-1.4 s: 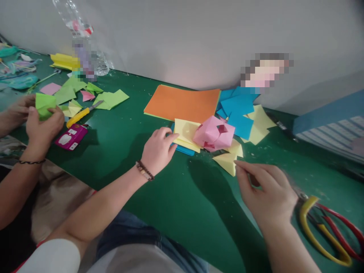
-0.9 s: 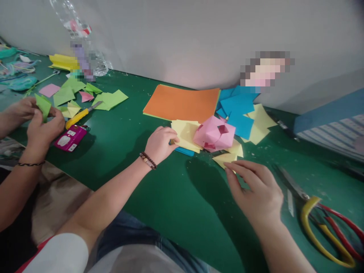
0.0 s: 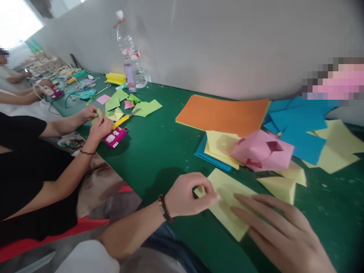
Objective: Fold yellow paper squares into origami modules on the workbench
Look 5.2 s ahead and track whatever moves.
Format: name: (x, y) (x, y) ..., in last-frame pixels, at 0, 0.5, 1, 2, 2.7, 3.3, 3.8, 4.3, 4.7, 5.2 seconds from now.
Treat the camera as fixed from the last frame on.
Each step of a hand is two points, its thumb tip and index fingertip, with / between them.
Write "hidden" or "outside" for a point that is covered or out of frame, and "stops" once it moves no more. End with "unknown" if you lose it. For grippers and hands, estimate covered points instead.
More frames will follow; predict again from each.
yellow paper square: (229, 200) (217, 200) (218, 190) (218, 194) (216, 190) (219, 188) (219, 188) (224, 191) (224, 191) (222, 187)
left hand: (220, 196)/(212, 199) (204, 189)/(207, 189) (198, 190)/(209, 188) (205, 197)/(209, 199) (201, 202)/(192, 205) (226, 234)/(220, 199) (221, 232)/(218, 199) (220, 226)/(218, 199) (217, 222)/(220, 201) (198, 201)/(217, 182)
right hand: (252, 219)/(233, 209) (235, 219)/(225, 212) (236, 205)/(231, 204) (235, 221)/(225, 203) (239, 203)/(235, 199) (235, 192)/(227, 187) (235, 191)/(227, 185) (227, 228)/(219, 206) (266, 231)/(265, 227) (215, 195)/(217, 203)

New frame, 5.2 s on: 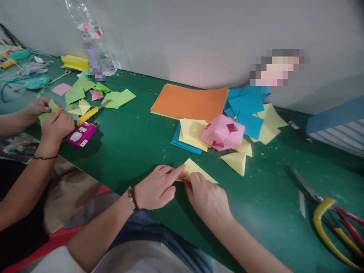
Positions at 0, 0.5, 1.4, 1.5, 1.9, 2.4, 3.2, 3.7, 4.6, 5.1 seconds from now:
yellow paper square: (193, 170) (191, 169) (184, 188) (187, 190) (182, 186) (191, 185) (188, 186) (188, 176) stops
left hand: (174, 186)/(189, 166) (173, 183)/(190, 168) (182, 181)/(193, 173) (183, 177)/(187, 178) (178, 188)/(176, 166) (183, 185)/(186, 191) (175, 188)/(174, 190) (179, 181)/(189, 171) (178, 182)/(189, 179) (180, 176)/(191, 168)
right hand: (189, 178)/(191, 184) (183, 180)/(186, 183) (198, 179)/(196, 181) (199, 179)/(195, 178) (191, 188)/(191, 172) (208, 182)/(191, 177) (203, 194)/(194, 193) (200, 177)/(191, 172) stops

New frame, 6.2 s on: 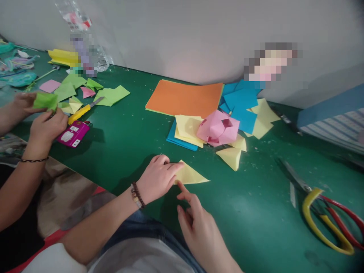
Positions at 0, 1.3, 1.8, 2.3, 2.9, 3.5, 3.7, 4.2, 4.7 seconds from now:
yellow paper square: (188, 175) (181, 174) (189, 176) (188, 183) (189, 180) (186, 176) stops
left hand: (174, 174)/(184, 165) (170, 169)/(182, 165) (173, 176)/(197, 164) (168, 185)/(175, 189) (172, 178)/(175, 171) (175, 176)/(178, 175) (174, 176)/(177, 175) (173, 174)/(177, 173) (172, 174)/(176, 172)
right hand: (182, 206)/(178, 196) (179, 183)/(179, 179) (198, 179)/(198, 172) (205, 198)/(192, 189) (205, 183)/(202, 176) (198, 172)/(196, 172) (197, 171)/(195, 171) stops

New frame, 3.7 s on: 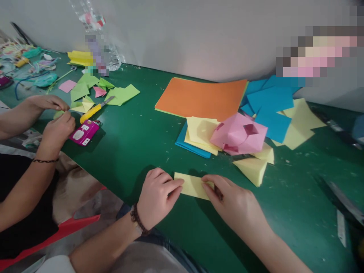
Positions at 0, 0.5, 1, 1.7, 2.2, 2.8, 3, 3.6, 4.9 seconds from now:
right hand: (208, 182)/(205, 181) (207, 180)/(204, 179) (207, 180)/(203, 179) (206, 181)/(202, 179) (202, 221)/(200, 216) (201, 224)/(200, 217) (228, 227)/(228, 222) (187, 190)/(188, 201) (223, 212)/(229, 202)

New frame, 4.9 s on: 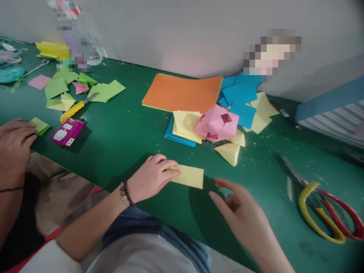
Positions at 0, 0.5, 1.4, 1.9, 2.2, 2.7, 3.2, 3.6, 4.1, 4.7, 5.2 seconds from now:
yellow paper square: (187, 176) (187, 177) (184, 176) (183, 170) stops
left hand: (172, 175)/(179, 174) (180, 182)/(197, 175) (166, 180)/(176, 186) (177, 180)/(175, 180) (173, 172)/(179, 163) (179, 178)/(185, 175) (179, 176)/(184, 174) (178, 180)/(183, 175) (176, 182)/(184, 175) (175, 177)/(183, 170) (172, 176)/(183, 167)
right hand: (209, 191)/(213, 183) (197, 193)/(199, 197) (204, 190)/(194, 187) (201, 176)/(196, 174) (195, 168)/(191, 165) (196, 167)/(190, 166) (196, 168)/(190, 166) (196, 167)/(190, 165) (196, 167)/(191, 165) (195, 203)/(188, 184) (199, 201)/(198, 196)

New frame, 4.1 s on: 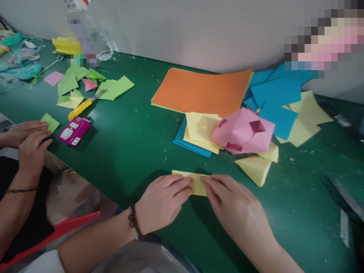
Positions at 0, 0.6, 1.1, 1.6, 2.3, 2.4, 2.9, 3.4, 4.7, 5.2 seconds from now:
yellow paper square: (193, 183) (197, 183) (196, 183) (194, 183) (196, 185) (197, 184) (199, 190) (190, 198) (207, 168) (212, 170)
left hand: (183, 197)/(194, 190) (182, 191)/(193, 184) (179, 189)/(193, 180) (172, 188)/(192, 182) (172, 188)/(192, 182) (177, 192)/(194, 186) (182, 188)/(194, 181) (181, 187)/(185, 190) (177, 177)/(181, 167) (175, 175)/(183, 168)
right hand: (209, 183)/(203, 179) (205, 229)/(198, 204) (210, 227)/(210, 220) (203, 190)/(204, 201) (208, 191)/(215, 183) (214, 194)/(221, 187) (206, 194)/(219, 203) (195, 216)/(195, 184) (228, 197)/(218, 184) (229, 192)/(221, 181)

